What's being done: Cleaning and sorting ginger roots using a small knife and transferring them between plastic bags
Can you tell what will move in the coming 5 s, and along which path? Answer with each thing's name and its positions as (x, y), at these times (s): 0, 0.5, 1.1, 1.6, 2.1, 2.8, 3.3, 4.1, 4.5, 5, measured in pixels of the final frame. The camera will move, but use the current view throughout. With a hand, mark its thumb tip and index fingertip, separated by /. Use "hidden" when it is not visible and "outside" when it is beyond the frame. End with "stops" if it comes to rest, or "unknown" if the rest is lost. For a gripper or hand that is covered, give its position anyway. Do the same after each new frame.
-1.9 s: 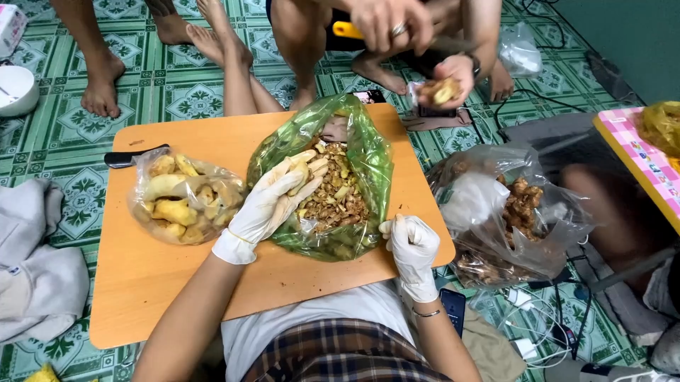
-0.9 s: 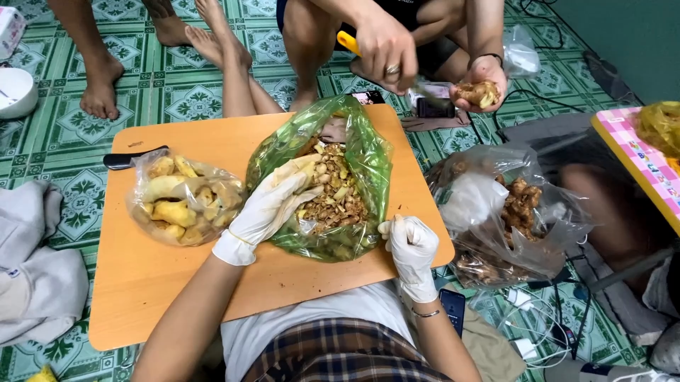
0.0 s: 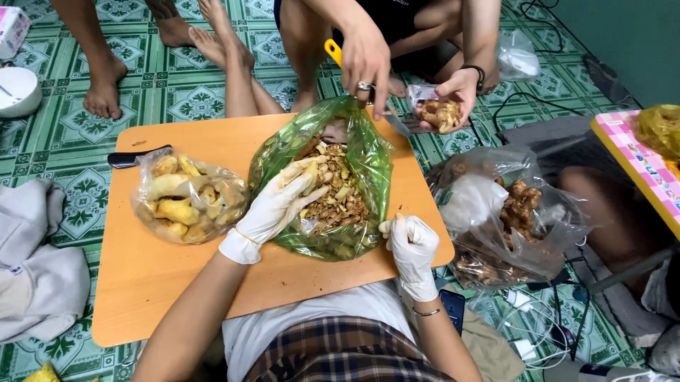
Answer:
yellow-handled knife: (368, 89) (368, 89) (368, 89) (368, 89) (368, 89) (368, 89) (380, 129) (340, 169) (307, 202) (323, 177)
partly peeled ginger piece: (306, 176) (302, 176) (298, 173) (296, 174) (296, 175) (296, 176) (299, 177) (297, 178) (291, 180) (297, 176)
left hand: (309, 175)/(320, 156) (302, 173)/(308, 155) (293, 167)/(300, 152) (292, 167)/(300, 154) (294, 168)/(301, 154) (295, 169)/(301, 155) (297, 167)/(306, 155) (311, 181)/(310, 159) (305, 174)/(310, 170) (303, 180)/(307, 155)
right hand: (396, 215)/(382, 231) (397, 216)/(383, 231) (398, 217)/(384, 228) (416, 172)/(407, 164) (395, 160)/(398, 172) (396, 132)/(397, 131) (381, 131)/(387, 126) (385, 178)/(394, 182) (347, 207)/(340, 194) (343, 184)/(334, 165)

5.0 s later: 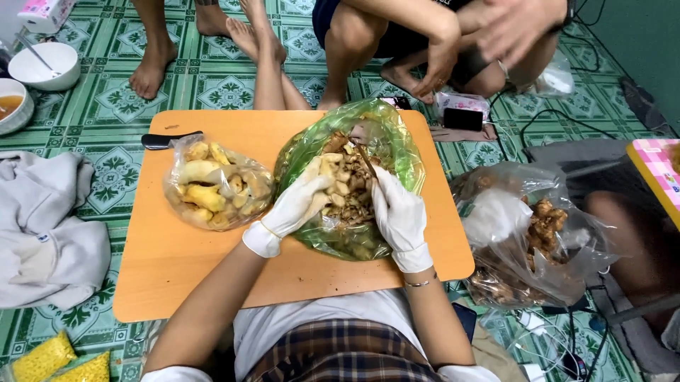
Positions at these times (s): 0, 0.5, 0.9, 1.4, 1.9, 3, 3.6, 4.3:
yellow-handled knife: (375, 177) (380, 184) (381, 198) (320, 255) (363, 234) (407, 176) (368, 190) (369, 194)
partly peeled ginger piece: (328, 174) (337, 180) (326, 174) (320, 151) (348, 113) (333, 168) (322, 175) (322, 175)
left hand: (335, 178)/(340, 154) (344, 187)/(348, 169) (332, 177)/(334, 158) (305, 139)/(320, 130) (334, 101)/(347, 94) (324, 145)/(340, 144) (352, 194)/(330, 153) (353, 188)/(333, 148)
right hand: (374, 185)/(368, 166) (379, 194)/(375, 181) (377, 201)/(368, 196) (321, 246)/(308, 264) (355, 215)/(331, 222) (402, 181)/(385, 182) (362, 191)/(360, 191) (357, 194)/(363, 195)

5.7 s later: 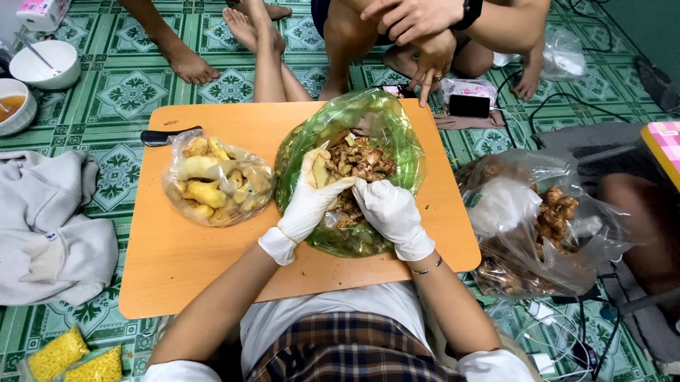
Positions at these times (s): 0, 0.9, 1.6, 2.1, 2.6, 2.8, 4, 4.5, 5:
yellow-handled knife: (363, 185) (370, 169) (357, 185) (352, 181) (369, 175) (362, 180) stops
left hand: (352, 180)/(326, 161) (314, 155)/(329, 161) (311, 150)/(328, 168) (302, 145)/(322, 164) (309, 159)/(322, 154) (341, 186)/(322, 150) (339, 168)/(318, 147) (341, 175)/(320, 143) (344, 169)/(319, 157)
right hand: (359, 183)/(363, 185) (375, 173)/(370, 183) (361, 186)/(362, 191) (358, 186)/(346, 176) (363, 179)/(357, 166) (359, 187)/(354, 176) (366, 182)/(355, 163) (355, 179)/(353, 171) (360, 182)/(354, 166)

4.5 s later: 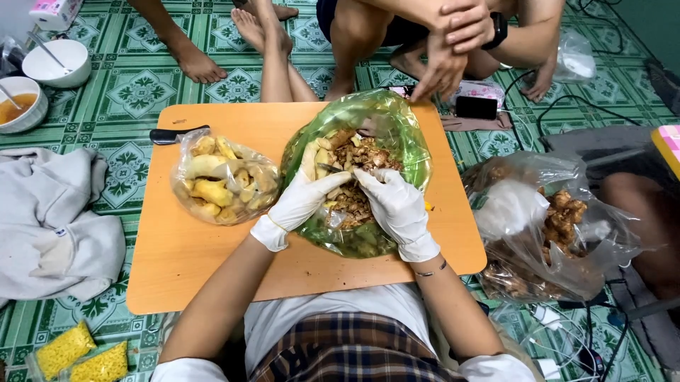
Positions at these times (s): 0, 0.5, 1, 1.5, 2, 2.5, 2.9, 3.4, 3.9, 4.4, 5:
left hand: (348, 174)/(327, 143) (351, 169)/(326, 156) (355, 181)/(331, 154) (359, 178)/(329, 148) (358, 178)/(329, 161) (355, 172)/(329, 143) (357, 174)/(328, 155) (356, 180)/(338, 157) (353, 177)/(332, 157) stops

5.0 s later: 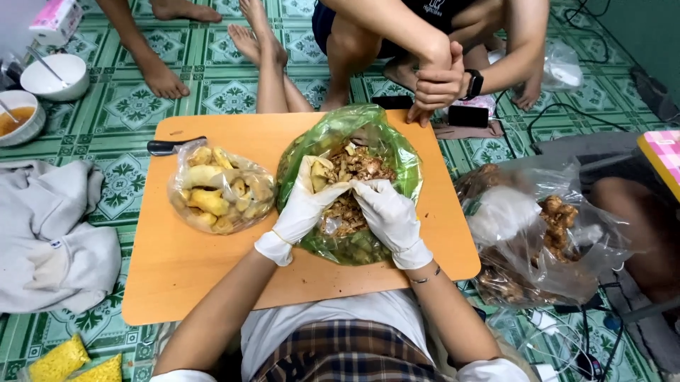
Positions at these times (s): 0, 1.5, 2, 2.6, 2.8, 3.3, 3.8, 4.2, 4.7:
left hand: (349, 186)/(324, 167) (350, 188)/(326, 174) (353, 189)/(329, 167) (350, 195)/(326, 170) (347, 192)/(326, 170) (349, 198)/(325, 175) (362, 203)/(335, 172) (358, 192)/(335, 175) (364, 203)/(341, 187)
right hand: (359, 191)/(353, 182) (360, 190)/(355, 182) (357, 193)/(352, 186) (360, 192)/(357, 184) (359, 195)/(353, 186) (363, 188)/(358, 179) (368, 196)/(353, 191) (365, 194)/(359, 180) (356, 202)/(355, 199)

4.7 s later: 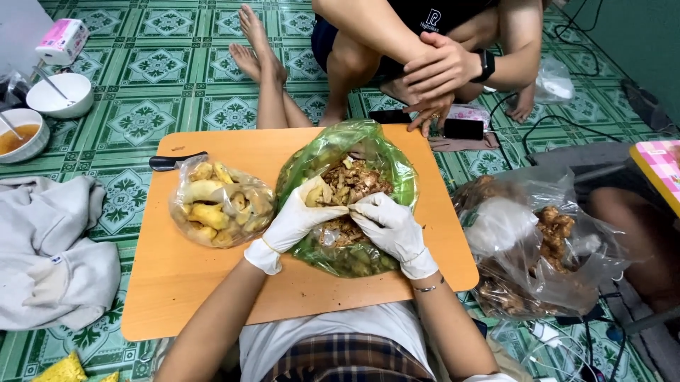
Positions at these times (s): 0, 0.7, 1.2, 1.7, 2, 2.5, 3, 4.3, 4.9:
yellow-handled knife: (358, 209) (374, 185) (362, 195) (373, 196) (375, 195) (370, 194) (369, 193) (358, 204) (358, 205)
partly peeled ginger piece: (317, 195) (319, 200) (323, 197) (328, 202) (336, 196) (332, 194) (326, 194) (321, 199) (322, 199)
left hand: (361, 214)/(338, 197) (315, 179)/(329, 198) (313, 167)/(337, 188) (329, 191)/(341, 179) (337, 196)/(344, 173) (337, 195)/(339, 171) (334, 193)/(336, 171) (349, 205)/(341, 186) (346, 206)/(340, 191)
right hand: (353, 212)/(352, 209) (375, 193)/(374, 187) (362, 200)/(361, 192) (368, 195)/(368, 187) (368, 195)/(370, 186) (366, 196)/(365, 188) (365, 193)/(363, 186) (357, 206)/(355, 200) (351, 206)/(352, 204)

